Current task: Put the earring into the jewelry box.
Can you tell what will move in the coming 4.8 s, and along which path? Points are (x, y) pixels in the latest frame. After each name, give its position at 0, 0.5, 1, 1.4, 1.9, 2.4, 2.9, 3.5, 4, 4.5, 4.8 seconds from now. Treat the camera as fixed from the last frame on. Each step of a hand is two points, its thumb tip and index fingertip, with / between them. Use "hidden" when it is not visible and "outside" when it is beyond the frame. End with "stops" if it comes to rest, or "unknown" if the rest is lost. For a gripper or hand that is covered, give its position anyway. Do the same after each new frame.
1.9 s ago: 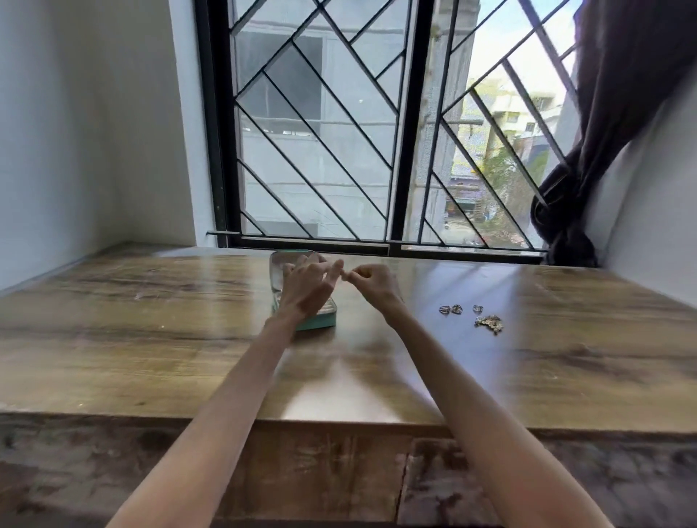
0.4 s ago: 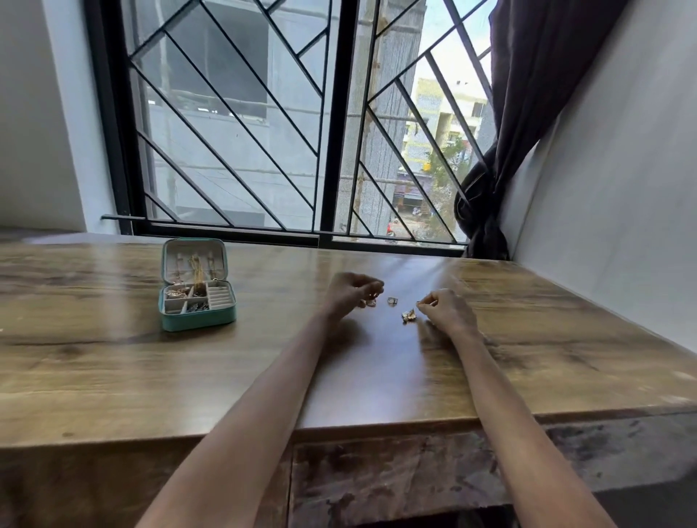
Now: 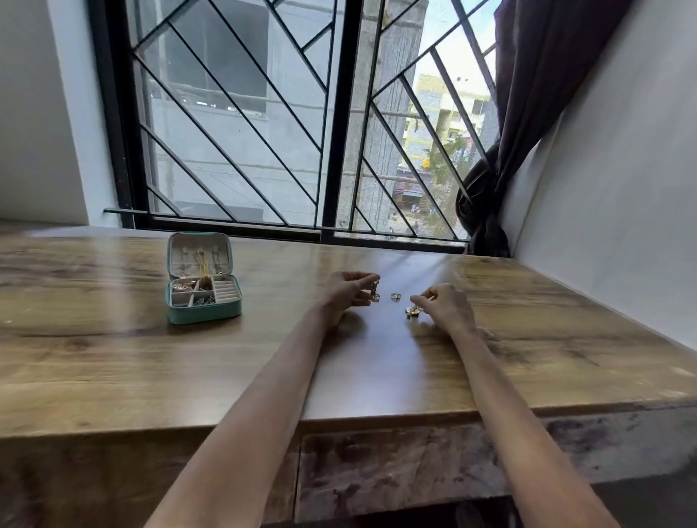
gold earring: (374, 286) (371, 281) (361, 281) (330, 285) (341, 270) (340, 256) (305, 257) (240, 254) (202, 255) stops
gold earring: (413, 311) (409, 312) (393, 298) (358, 270) (365, 262) (351, 255) (314, 261) (263, 259) (242, 258) (227, 263) (225, 263)
left hand: (377, 279)/(379, 281) (369, 274)/(373, 276) (359, 275)/(362, 274) (325, 276)/(335, 274) (343, 272)/(343, 261) (341, 262)/(341, 257) (309, 260)/(305, 250) (241, 249)/(247, 246) (210, 256)/(216, 245) (205, 261)/(214, 244) (215, 265)/(216, 248)
right hand: (412, 298)/(419, 302) (413, 302)/(412, 302) (397, 297)/(397, 295) (359, 270)/(359, 265) (366, 265)/(357, 265) (350, 260)/(347, 260) (305, 265)/(301, 265) (263, 258)/(261, 250) (244, 256)/(238, 247) (229, 269)/(225, 248) (222, 269)/(224, 246)

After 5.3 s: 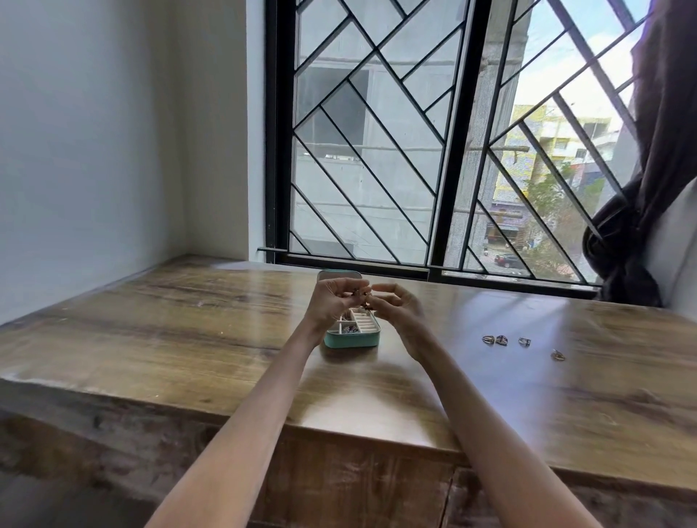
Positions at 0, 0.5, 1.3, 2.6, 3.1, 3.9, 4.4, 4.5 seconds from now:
gold earring: (360, 293) (337, 305) (335, 323) stops
gold earring: (369, 304) (358, 297) (351, 306) (331, 315) (340, 315) (335, 316) stops
left hand: (364, 302)/(364, 287) (340, 302)/(342, 298) (341, 320)/(337, 316) (324, 319)/(328, 316) (319, 314)/(328, 311) (320, 315)/(329, 311) stops
right hand: (368, 301)/(370, 291) (358, 297)/(355, 289) (355, 302)/(357, 295) (335, 318)/(341, 307) (344, 314)/(344, 305) (330, 326)/(335, 311) (334, 321)/(337, 313) (336, 323)/(339, 314)

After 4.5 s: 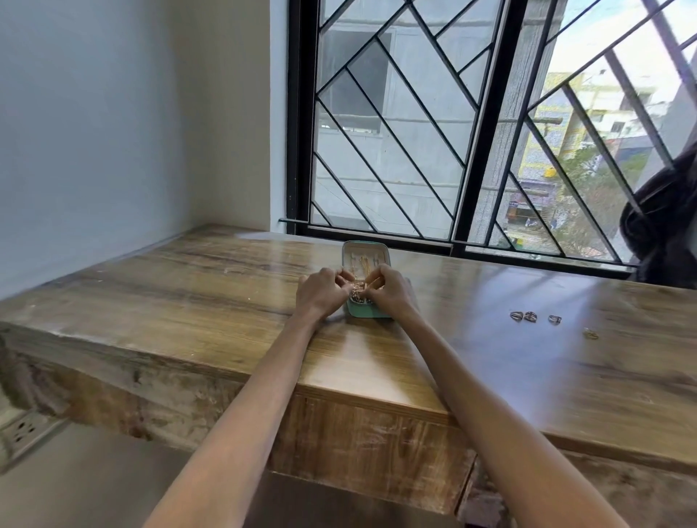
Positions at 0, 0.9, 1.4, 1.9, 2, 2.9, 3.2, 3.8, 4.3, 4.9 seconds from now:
gold ring: (517, 316) (517, 316) (517, 316) (517, 316) (517, 316) (517, 316) (517, 316) (521, 316) (524, 316) (528, 301)
left hand: (350, 282)/(353, 278) (359, 289)/(355, 286) (361, 286)/(357, 285) (355, 286)/(360, 268) (357, 285)/(360, 272) (341, 280)/(351, 283) (339, 278)/(353, 277) (478, 305)/(487, 295) (521, 315)/(516, 311) (522, 300)/(521, 287)
right hand: (362, 294)/(365, 285) (358, 295)/(368, 286) (371, 293)/(371, 286) (369, 293)/(367, 287) (367, 293)/(367, 287) (379, 292)/(364, 288) (379, 288)/(364, 289) (511, 307)/(497, 300) (535, 316)/(534, 314) (536, 299)/(525, 292)

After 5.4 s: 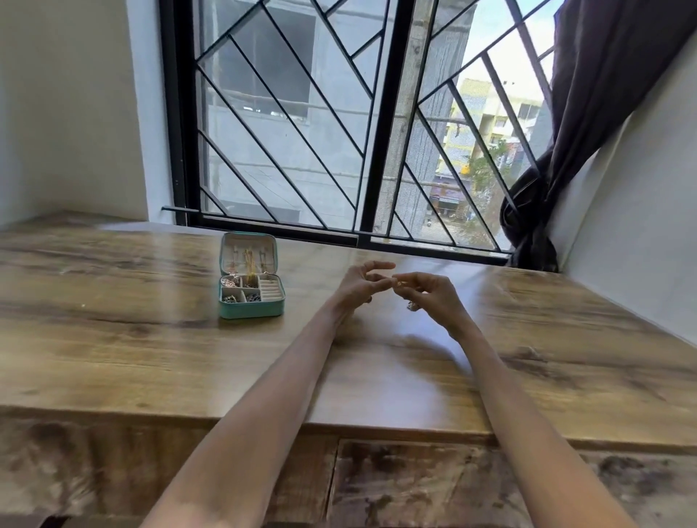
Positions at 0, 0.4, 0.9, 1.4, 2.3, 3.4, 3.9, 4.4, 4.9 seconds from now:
gold ring: (394, 283) (309, 264) (268, 270) (264, 276) (263, 284) hidden hidden hidden hidden
gold ring: (413, 306) (413, 306) (413, 306) (413, 306) (413, 306) (404, 304) (395, 301) (367, 271) (287, 264)
left hand: (395, 281)/(394, 268) (316, 263)/(315, 254) (274, 274)/(271, 265) (267, 274)/(274, 267) (258, 276)/(266, 281) (400, 306)/(392, 297) (395, 305)/(392, 300) (370, 272)/(364, 270) (280, 273)/(281, 264)
right hand: (396, 292)/(393, 280) (317, 270)/(314, 261) (276, 275)/(273, 269) (273, 281)/(269, 275) (288, 280)/(269, 283) (411, 306)/(406, 304) (400, 309)/(397, 301) (365, 281)/(367, 268) (290, 268)/(286, 257)

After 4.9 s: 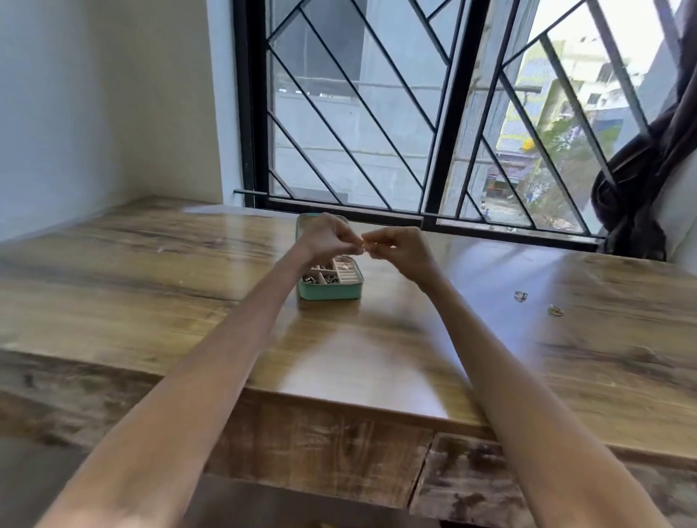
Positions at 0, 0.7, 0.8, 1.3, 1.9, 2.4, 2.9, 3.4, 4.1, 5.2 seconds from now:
gold ring: (365, 246) (344, 266) (344, 266) (346, 264) (347, 270) hidden hidden hidden hidden hidden
gold ring: (521, 295) (521, 295) (521, 295) (521, 295) (521, 295) (521, 295) (521, 295) (523, 291) (389, 241) (348, 268)
left hand: (359, 255)/(358, 246) (343, 267)/(343, 264) (342, 265)/(342, 264) (329, 253)/(346, 256) (326, 261)/(348, 269) (369, 250)/(384, 248) (503, 297)/(508, 279) (524, 292)/(518, 291) (390, 243)/(388, 248) (342, 270)/(344, 266)
right hand: (368, 250)/(364, 239) (354, 270)/(346, 260) (354, 270)/(345, 261) (372, 260)/(349, 259) (380, 270)/(348, 270) (406, 256)/(384, 251) (540, 298)/(523, 281) (533, 293)/(520, 286) (393, 249)/(389, 237) (357, 270)/(350, 270)

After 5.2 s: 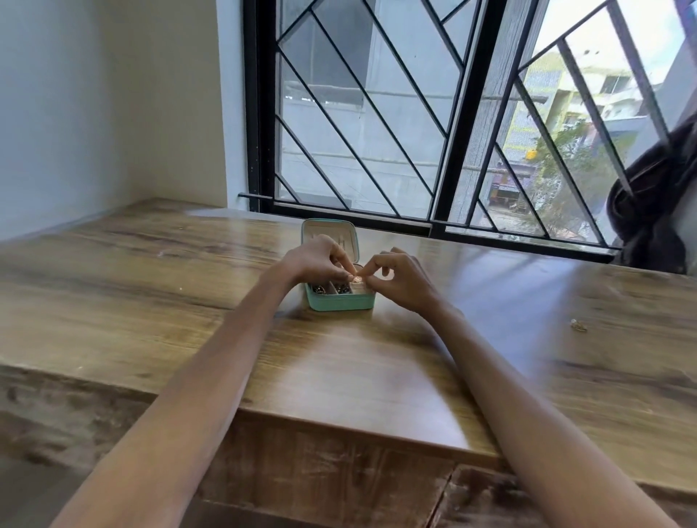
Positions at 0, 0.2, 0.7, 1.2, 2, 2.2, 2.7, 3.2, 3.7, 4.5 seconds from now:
gold ring: (578, 326) (578, 326) (578, 326) (578, 326) (572, 325) (569, 334) (571, 335) (556, 315) (543, 301) (419, 248)
left hand: (350, 279)/(353, 274) (354, 278)/(355, 273) (356, 282)/(358, 278) (412, 257)/(414, 254) (535, 314)/(537, 306) (534, 320)/(540, 309) (545, 322)/(542, 314) (558, 328)/(555, 314) (540, 305)/(540, 300) (425, 261)/(427, 253)
right hand: (366, 279)/(359, 279) (372, 276)/(361, 281) (381, 278)/(357, 283) (437, 265)/(412, 259) (575, 326)/(570, 324) (575, 320)/(573, 323) (566, 338)/(570, 327) (554, 312)/(566, 310) (544, 311)/(554, 301) (420, 248)/(422, 242)

